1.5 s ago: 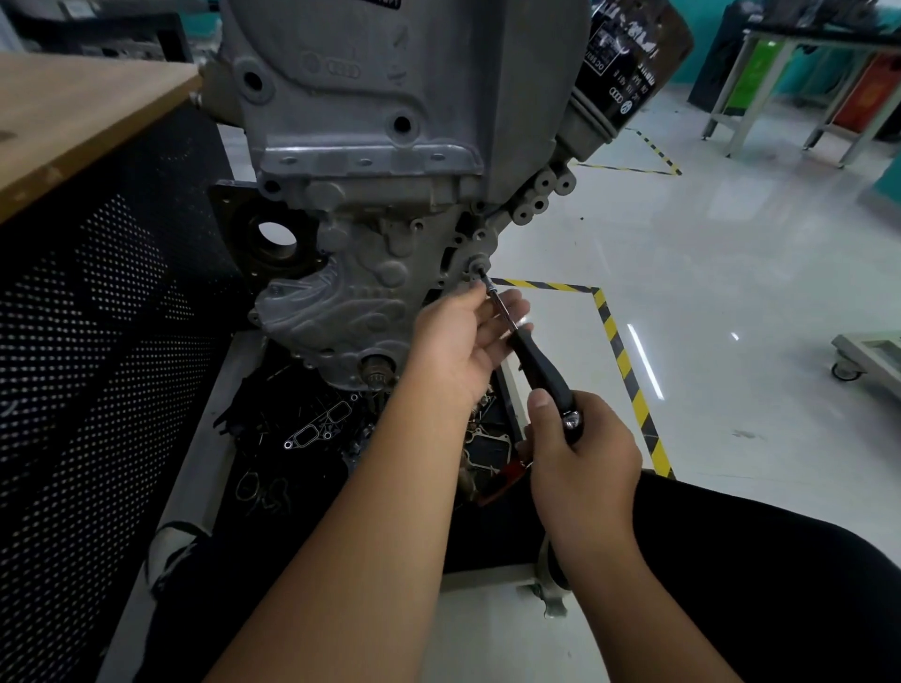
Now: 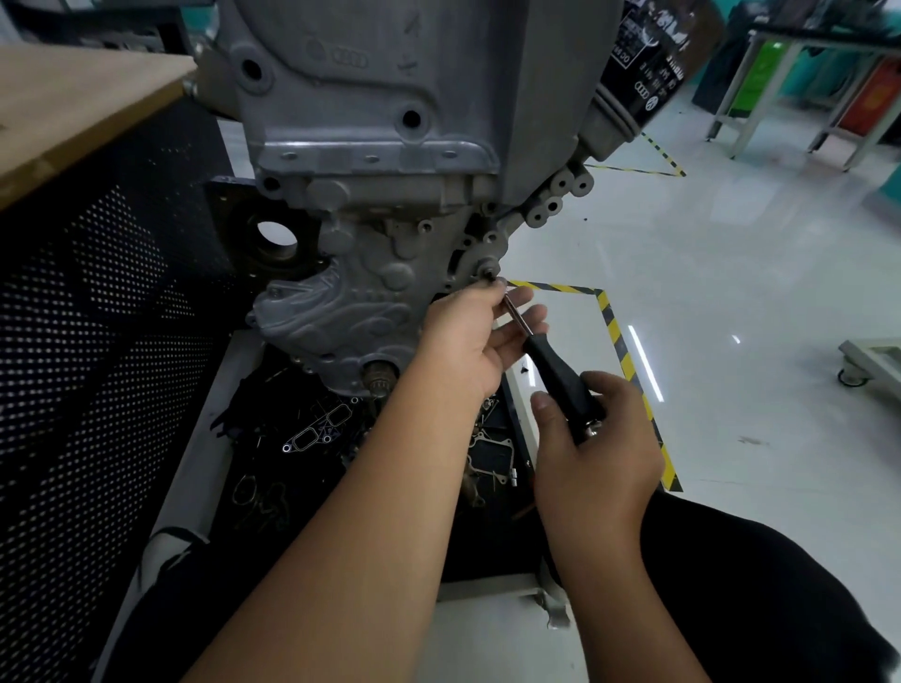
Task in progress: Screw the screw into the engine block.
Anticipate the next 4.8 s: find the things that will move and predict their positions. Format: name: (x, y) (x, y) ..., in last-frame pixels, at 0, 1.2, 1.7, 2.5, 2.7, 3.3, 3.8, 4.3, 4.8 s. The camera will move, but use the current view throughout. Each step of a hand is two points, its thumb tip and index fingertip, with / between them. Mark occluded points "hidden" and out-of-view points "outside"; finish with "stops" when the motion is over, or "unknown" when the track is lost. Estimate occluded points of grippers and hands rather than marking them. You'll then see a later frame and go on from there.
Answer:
ratchet wrench with black extension and red grip: (563, 384) (541, 383) (514, 399) (528, 402) (535, 404) (578, 400) (582, 400) (547, 405) (522, 412)
left hand: (503, 289)/(513, 294) (535, 324)/(543, 337) (520, 334)/(532, 332) (498, 280)/(499, 286) (497, 278)/(499, 284) (485, 270)/(508, 293) (471, 272)/(506, 291) (494, 307)/(508, 309) (484, 306)/(495, 296)
right hand: (540, 389)/(572, 378) (557, 438)/(551, 436) (533, 461)/(514, 435) (507, 450)/(518, 479) (495, 449)/(505, 467) (565, 420)/(594, 487) (565, 422)/(599, 487) (533, 416)/(552, 481) (492, 431)/(503, 466)

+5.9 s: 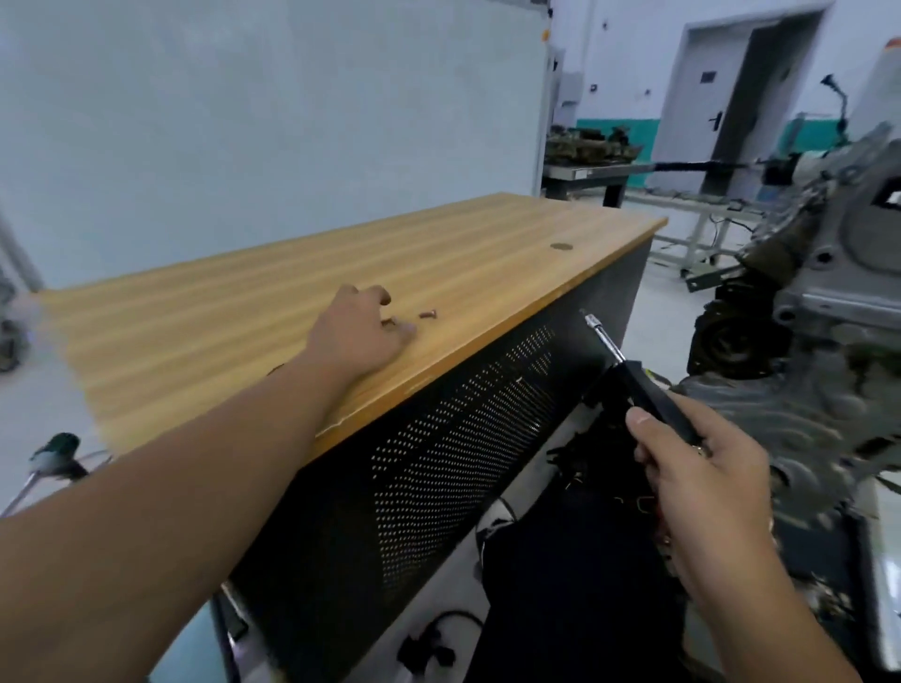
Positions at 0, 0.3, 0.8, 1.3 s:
ratchet wrench with black extension and red grip: (656, 403) (669, 393) (732, 400) outside
small metal screw: (389, 323) (458, 335) (595, 358) (769, 389)
left hand: (413, 319)/(387, 299) (440, 304)/(435, 296) (456, 276)/(465, 278) (756, 376)/(782, 396)
right hand: (632, 410)/(638, 387) (644, 404)/(654, 375) (706, 411)/(709, 385) outside

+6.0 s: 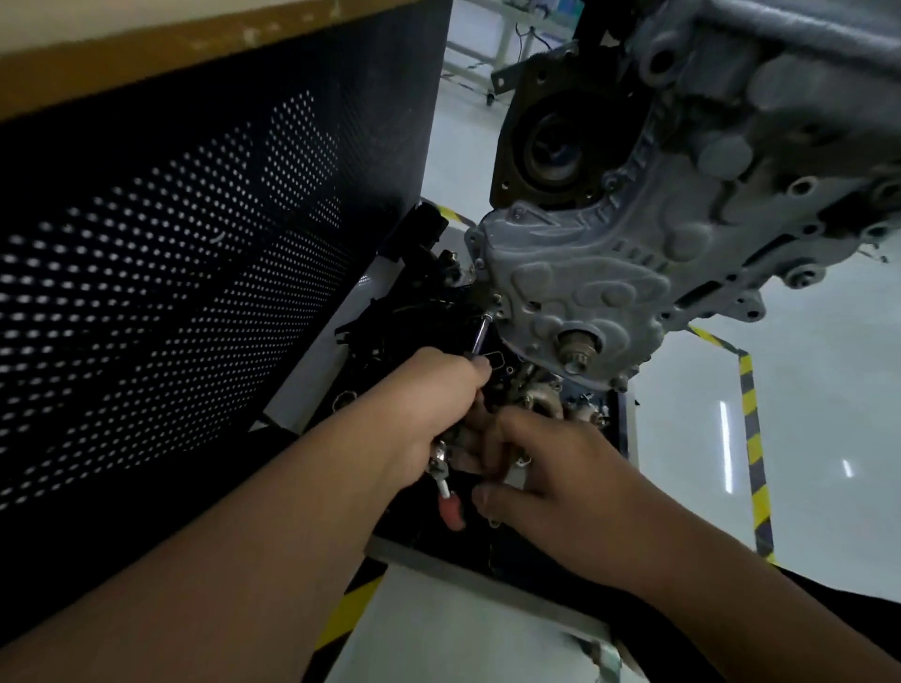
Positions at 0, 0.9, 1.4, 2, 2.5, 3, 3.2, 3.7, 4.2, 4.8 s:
ratchet wrench with black extension and red grip: (450, 415) (471, 395) (463, 403) (461, 403) (474, 416) (456, 415) (475, 411) (470, 414) (482, 419) (467, 418)
small metal screw: (493, 311) (505, 302) (504, 304) (512, 301) (513, 301) (509, 302) (510, 301) (510, 303) (515, 302) hidden
left hand: (494, 355)/(493, 398) (508, 347)/(507, 360) (500, 352)/(507, 360) (497, 351)/(497, 370) (504, 357)/(526, 369) (486, 344)/(505, 310) (499, 341)/(515, 341) (494, 356)/(514, 357) (504, 357)/(520, 348) (500, 314)/(503, 317)
right hand: (472, 509)/(492, 472) (474, 522)/(498, 519) (471, 515)/(501, 519) (486, 484)/(532, 489) (489, 480)/(488, 455) (488, 490)/(471, 438) (477, 491)/(482, 493) (480, 488)/(490, 461) (482, 489)/(494, 482) (470, 493)/(501, 495)

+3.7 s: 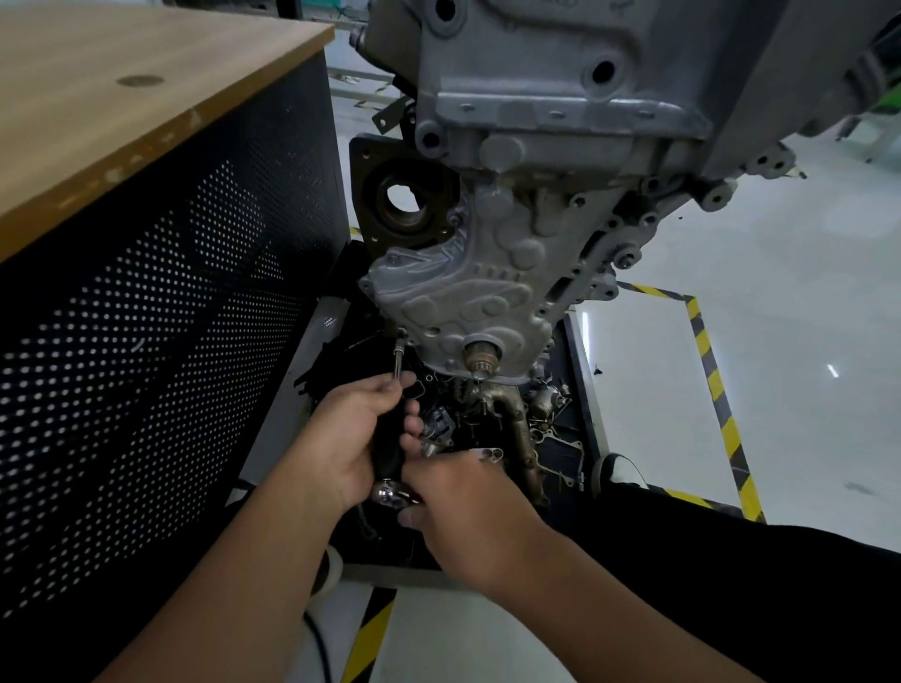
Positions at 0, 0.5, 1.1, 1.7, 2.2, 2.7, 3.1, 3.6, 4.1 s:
ratchet wrench with black extension and red grip: (389, 444) (400, 445) (389, 447) (390, 450) (385, 462) (404, 433) (432, 482) (111, 565) (76, 503)
left hand: (402, 387)/(421, 382) (410, 386)/(423, 373) (406, 346)/(409, 348) (400, 346)/(404, 347) (397, 350)/(401, 347) (395, 331)/(400, 340) (352, 353)/(357, 365) outside outside
right hand: (405, 506)/(413, 480) (410, 506)/(422, 496) (396, 513)/(423, 507) (390, 511)/(422, 507) (385, 527)/(418, 518) (368, 492)/(451, 511) (388, 511)/(408, 539) outside/(198, 614) outside/(175, 500)

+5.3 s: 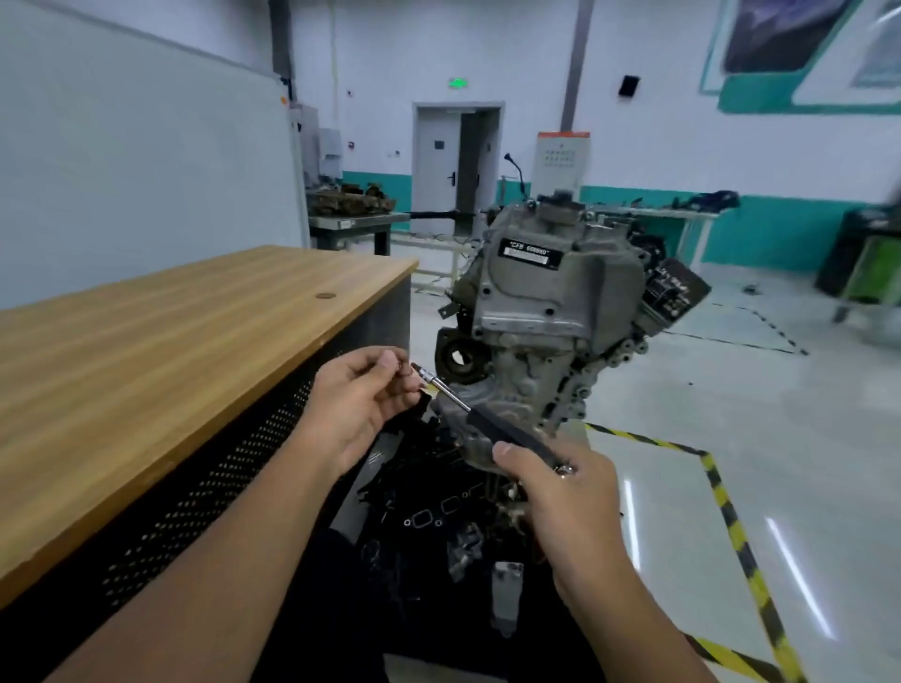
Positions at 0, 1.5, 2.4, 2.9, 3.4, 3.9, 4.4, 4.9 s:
ratchet wrench with black extension and red grip: (512, 439) (572, 507) (597, 504) (610, 500) (606, 494) (599, 482) (602, 469) (597, 464)
small metal screw: (408, 365) hidden hidden hidden (580, 427) (580, 420) (588, 408) (591, 414)
left hand: (394, 358)/(410, 363) (557, 408)/(553, 410) (578, 426)/(584, 430) (590, 426)/(591, 428) (581, 422)/(587, 426) (579, 419)/(585, 423) (595, 446)/(617, 452) (594, 439)/(613, 447)
right hand: (493, 448)/(494, 441) (554, 520)/(546, 451) (573, 520)/(580, 478) (590, 516)/(591, 475) (590, 509)/(584, 474) (584, 484)/(584, 462) (586, 480)/(608, 467) (650, 489)/(664, 479)

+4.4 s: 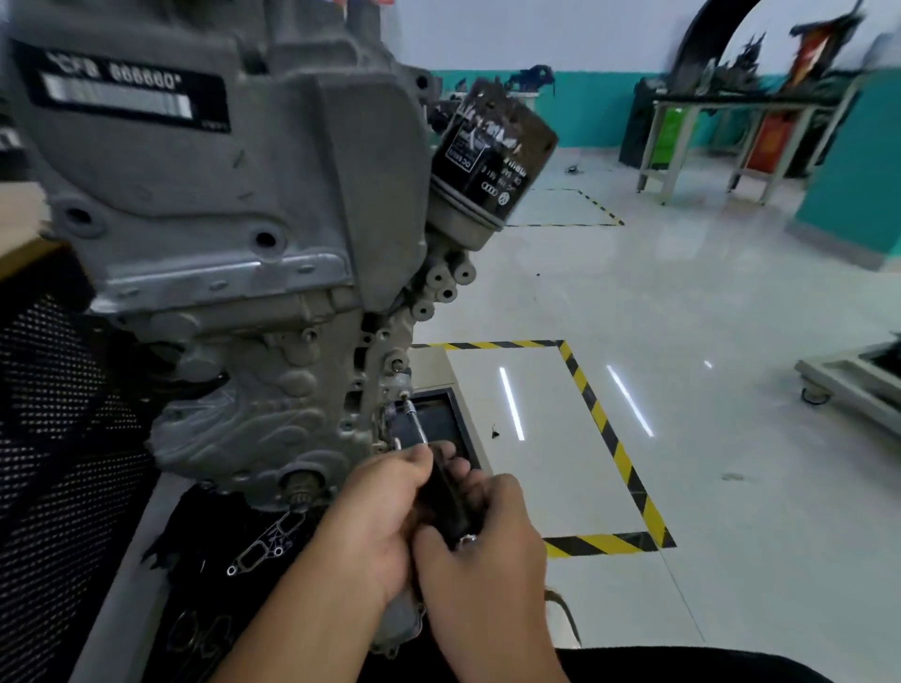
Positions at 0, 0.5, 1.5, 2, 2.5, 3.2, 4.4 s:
ratchet wrench with black extension and red grip: (441, 497) (431, 493) (430, 501) (424, 511) (432, 500) (464, 494) (439, 504)
small metal screw: (404, 396) (407, 408) (399, 407) (390, 409) (391, 406) (389, 408) hidden
left hand: (428, 450)/(461, 454) (423, 442)/(451, 454) (426, 436)/(436, 434) (428, 449)/(420, 456) (436, 447)/(425, 453) (449, 495)/(455, 454) (414, 395)/(415, 399)
right hand: (416, 533)/(445, 503) (516, 513)/(533, 492) (485, 563)/(483, 559) (503, 551)/(490, 547) (487, 558)/(473, 551) (448, 543)/(445, 564) (387, 538)/(434, 501)

